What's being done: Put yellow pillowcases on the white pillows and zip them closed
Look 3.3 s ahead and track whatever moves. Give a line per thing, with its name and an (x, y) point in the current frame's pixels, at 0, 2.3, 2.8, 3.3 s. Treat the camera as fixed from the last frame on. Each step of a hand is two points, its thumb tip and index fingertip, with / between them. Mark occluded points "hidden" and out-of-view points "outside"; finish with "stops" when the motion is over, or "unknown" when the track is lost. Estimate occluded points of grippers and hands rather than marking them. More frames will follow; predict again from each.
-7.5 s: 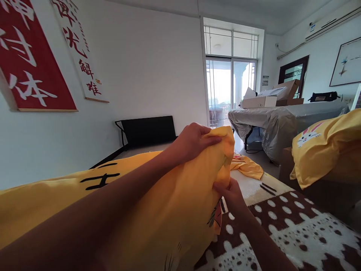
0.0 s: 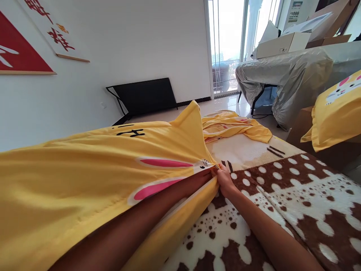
left hand: (212, 175)/(222, 174) (205, 183)/(205, 186) unknown

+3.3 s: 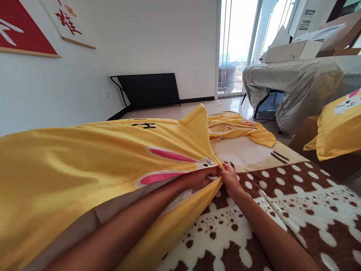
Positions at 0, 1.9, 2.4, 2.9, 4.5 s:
yellow rabbit-print pillowcase: (113, 167) (113, 168) (113, 166) (115, 166) (112, 179)
white pillow: (87, 224) (93, 221) (96, 224) hidden hidden
left hand: (213, 180)/(218, 182) (213, 171)/(217, 168) (216, 171)/(219, 164) unknown
right hand: (215, 166)/(218, 168) (215, 166)/(213, 168) (214, 167)/(214, 170) (212, 170)/(212, 171) (204, 199)/(203, 194)

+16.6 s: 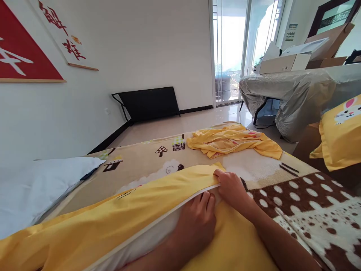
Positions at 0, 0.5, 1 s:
yellow rabbit-print pillowcase: (155, 211) (155, 215) (165, 208)
white pillow: (149, 239) (141, 242) (133, 244)
left hand: (208, 210)/(214, 202) (222, 204)/(217, 211) (224, 194)/(225, 185)
right hand: (223, 184)/(216, 181) (216, 179)/(211, 175) (226, 178)/(217, 172)

